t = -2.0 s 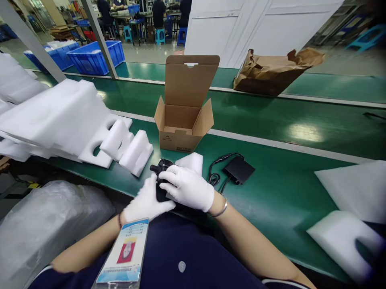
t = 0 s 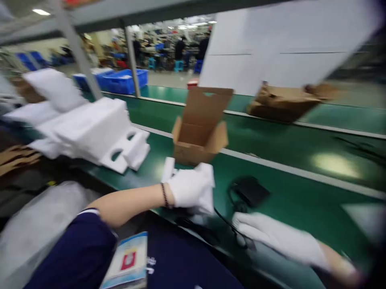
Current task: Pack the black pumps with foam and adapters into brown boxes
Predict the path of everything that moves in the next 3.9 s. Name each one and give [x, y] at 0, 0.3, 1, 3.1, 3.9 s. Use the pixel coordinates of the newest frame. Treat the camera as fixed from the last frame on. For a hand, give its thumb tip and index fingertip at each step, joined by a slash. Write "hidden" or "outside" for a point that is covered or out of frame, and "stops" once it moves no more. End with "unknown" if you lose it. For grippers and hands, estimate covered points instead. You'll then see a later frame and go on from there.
black pump: hidden [190, 203] [191, 185] [205, 134] [195, 139]
white foam insert with hole: [204, 189] [213, 191] [219, 187] [240, 130] [212, 137]
white foam end block: [168, 171] [172, 182] [175, 181] [186, 119] [187, 130]
left hand: [213, 211]/[210, 184] [210, 212]/[210, 175] [223, 159]/[208, 170] [182, 134]/[186, 120] [185, 137]/[191, 132]

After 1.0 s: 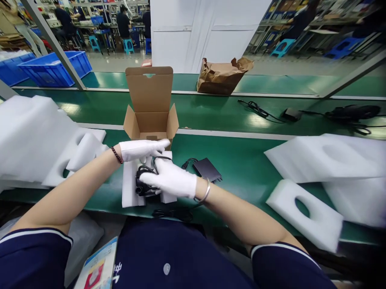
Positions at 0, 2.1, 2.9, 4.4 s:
black pump: [147, 181] [151, 121] [148, 128] [140, 135]
black power adapter with cord: [207, 170] [207, 170] [207, 170] [167, 175]
white foam insert with hole: [168, 177] [178, 111] [161, 122] [144, 133]
white foam end block: [131, 183] [123, 110] [135, 121] [130, 129]
left hand: [171, 144]/[165, 156] [125, 129]/[126, 111] [136, 129]/[141, 122] [153, 184]/[155, 175]
right hand: [138, 178]/[149, 178] [170, 105]/[171, 98] [164, 130]/[163, 119] [173, 185]/[177, 184]

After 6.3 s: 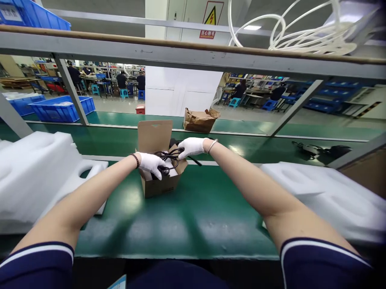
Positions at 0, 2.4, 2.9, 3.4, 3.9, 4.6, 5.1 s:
left hand: [161, 175]/[164, 170] [139, 154]/[140, 147] [160, 183]/[160, 168] [150, 172]/[135, 160] [156, 188]/[147, 175] [158, 187]/[149, 182] [160, 188]/[150, 183]
right hand: [181, 159]/[183, 155] [148, 177]/[145, 171] [172, 148]/[170, 139] [173, 161]/[166, 161] [176, 174]/[167, 169] [160, 185]/[160, 186] [162, 187]/[158, 179]

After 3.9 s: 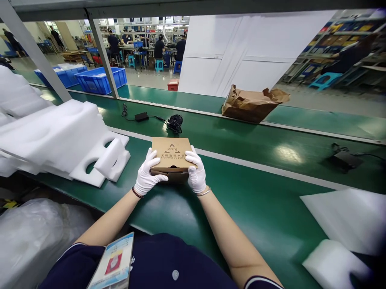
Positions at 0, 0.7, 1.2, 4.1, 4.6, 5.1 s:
brown cardboard box: [171, 159] [171, 158] [171, 157] [142, 115] stops
brown cardboard box: hidden hidden hidden hidden [235, 210] [214, 218]
left hand: [165, 175]/[159, 159] [168, 175]/[160, 167] [170, 176]/[161, 168] unknown
right hand: [191, 167]/[184, 158] [170, 173]/[171, 174] [172, 176]/[170, 167] unknown

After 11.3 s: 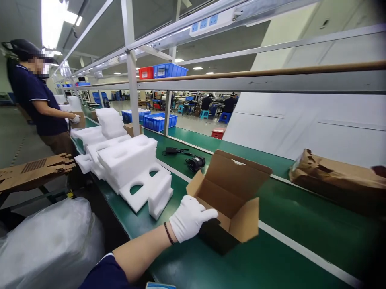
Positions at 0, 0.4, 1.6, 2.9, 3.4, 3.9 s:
brown cardboard box: [226, 205] [213, 201] stops
left hand: [205, 215]/[215, 214] outside outside unknown

